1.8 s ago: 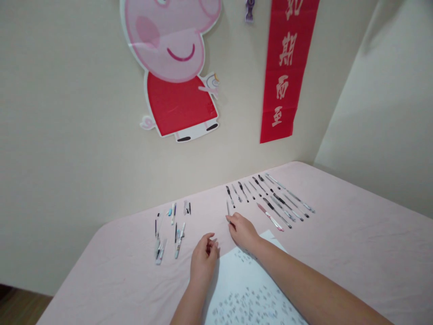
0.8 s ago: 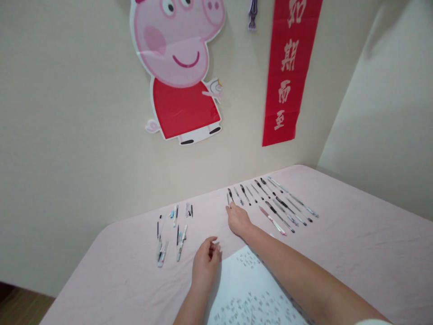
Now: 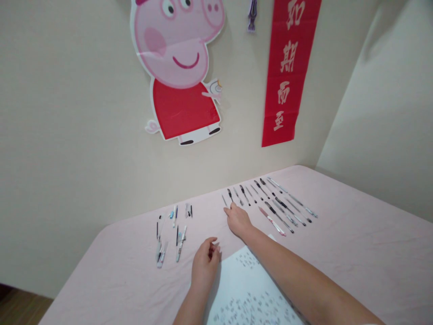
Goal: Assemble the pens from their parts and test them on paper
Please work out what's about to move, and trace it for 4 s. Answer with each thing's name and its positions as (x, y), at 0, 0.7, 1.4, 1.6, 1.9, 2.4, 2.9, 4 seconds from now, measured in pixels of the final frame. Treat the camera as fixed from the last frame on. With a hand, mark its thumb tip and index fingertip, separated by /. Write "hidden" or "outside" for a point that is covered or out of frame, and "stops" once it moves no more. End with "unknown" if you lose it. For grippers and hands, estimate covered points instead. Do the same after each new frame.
white pen barrel: (181, 244) (181, 244) (181, 244) (179, 247) (185, 245) (200, 242) (211, 242) (216, 245)
left hand: (218, 249)/(218, 240) (218, 247)/(221, 247) (217, 255)/(224, 251) (217, 257)/(223, 248) (218, 260)/(225, 253) (218, 248)/(223, 258) (208, 249)/(212, 245) (210, 253)/(215, 250)
right hand: (231, 213)/(226, 211) (221, 229)/(217, 231) (192, 238)/(186, 238) (183, 248)/(175, 247) (186, 245)/(184, 246) (208, 237)/(205, 239) (215, 241)/(212, 240) (227, 240)/(225, 240)

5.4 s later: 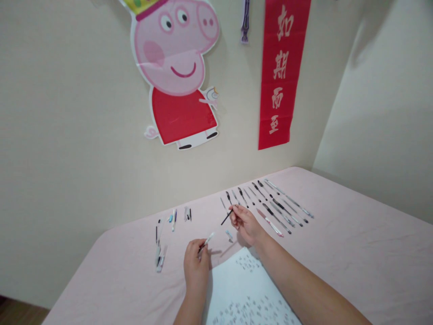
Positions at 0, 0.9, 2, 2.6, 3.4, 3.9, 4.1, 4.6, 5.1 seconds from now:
black ink refill: (227, 217) (228, 215) (222, 232) hidden hidden hidden hidden hidden hidden
right hand: (233, 207)/(230, 210) (234, 206)/(231, 208) (216, 235)/(210, 233) (230, 240)/(227, 238) (233, 241)/(231, 243) (226, 228)/(222, 229) (225, 230)/(222, 228) (223, 233)/(220, 233) (222, 236)/(219, 236)

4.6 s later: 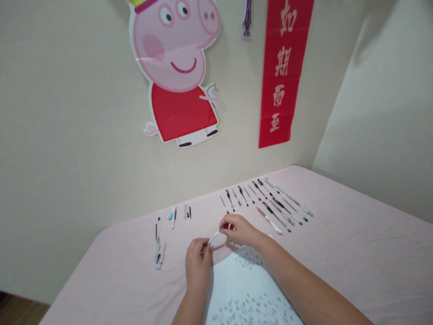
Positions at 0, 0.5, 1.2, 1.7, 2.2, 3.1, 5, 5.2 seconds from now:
white pen barrel: (212, 240) (212, 240) (213, 240) (213, 240) (213, 241) (214, 241) (218, 236) (230, 232)
right hand: (223, 231)/(220, 231) (222, 233)/(219, 234) (223, 236)/(221, 233) (220, 236)/(221, 234) (220, 233)/(224, 237) (220, 232)/(228, 240) (224, 231)/(214, 226) (235, 221)/(229, 216)

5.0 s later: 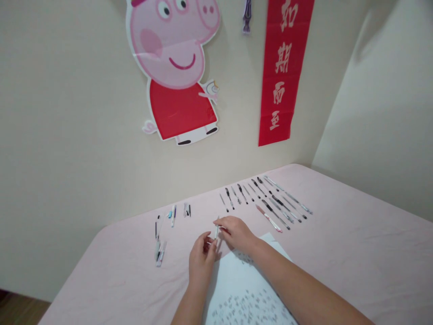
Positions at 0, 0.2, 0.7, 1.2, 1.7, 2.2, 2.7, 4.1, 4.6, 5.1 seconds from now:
white pen barrel: (217, 233) (230, 229) (265, 239) (268, 248) (266, 249) (267, 250) (266, 250) (268, 246) (269, 248) (270, 251)
left hand: (214, 240)/(211, 234) (211, 239)/(211, 233) (214, 243)/(218, 241) (218, 246)/(222, 246) stops
right hand: (224, 229)/(213, 223) (234, 219)/(228, 213) (249, 249)/(252, 257) (261, 265)/(257, 266) (260, 264)/(259, 266) (261, 265)/(259, 268) (261, 265)/(260, 268) (262, 262)/(261, 265) (260, 259)/(258, 261) (264, 264)/(261, 266)

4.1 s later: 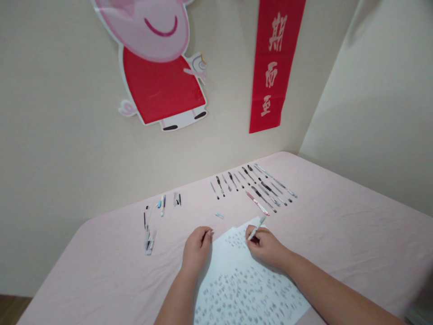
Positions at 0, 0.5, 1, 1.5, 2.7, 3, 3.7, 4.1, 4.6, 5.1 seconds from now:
white pen barrel: (256, 228) (258, 230) (258, 233) (257, 232) (261, 228) (263, 243) (232, 242) (229, 239) (233, 247) (239, 220)
clear bluish pen cap: (220, 216) (220, 216) (220, 216) (220, 216) (220, 216) (220, 216) (220, 216) (218, 217) (215, 231) (210, 233)
right hand: (250, 244)/(250, 246) (248, 241)/(246, 243) (252, 246)/(250, 247) (253, 246)/(252, 248) (248, 236)/(245, 238) (245, 232)/(239, 232) (223, 229)/(213, 223) (224, 229)/(212, 219) (220, 235)/(210, 232) (226, 219)/(218, 222)

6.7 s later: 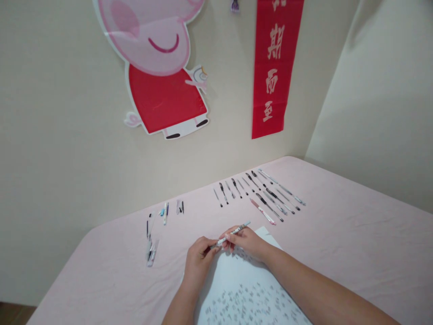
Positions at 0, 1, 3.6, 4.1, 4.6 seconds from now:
white pen barrel: (232, 234) (216, 237) (253, 217) stops
clear bluish pen cap: (216, 245) (202, 239) hidden hidden hidden
left hand: (219, 246)/(222, 244) (209, 237)/(205, 235) (207, 238)/(206, 236) unknown
right hand: (224, 235)/(221, 241) (225, 234)/(223, 235) (208, 220)/(205, 216) (174, 218)/(170, 212) (180, 225)/(177, 218)

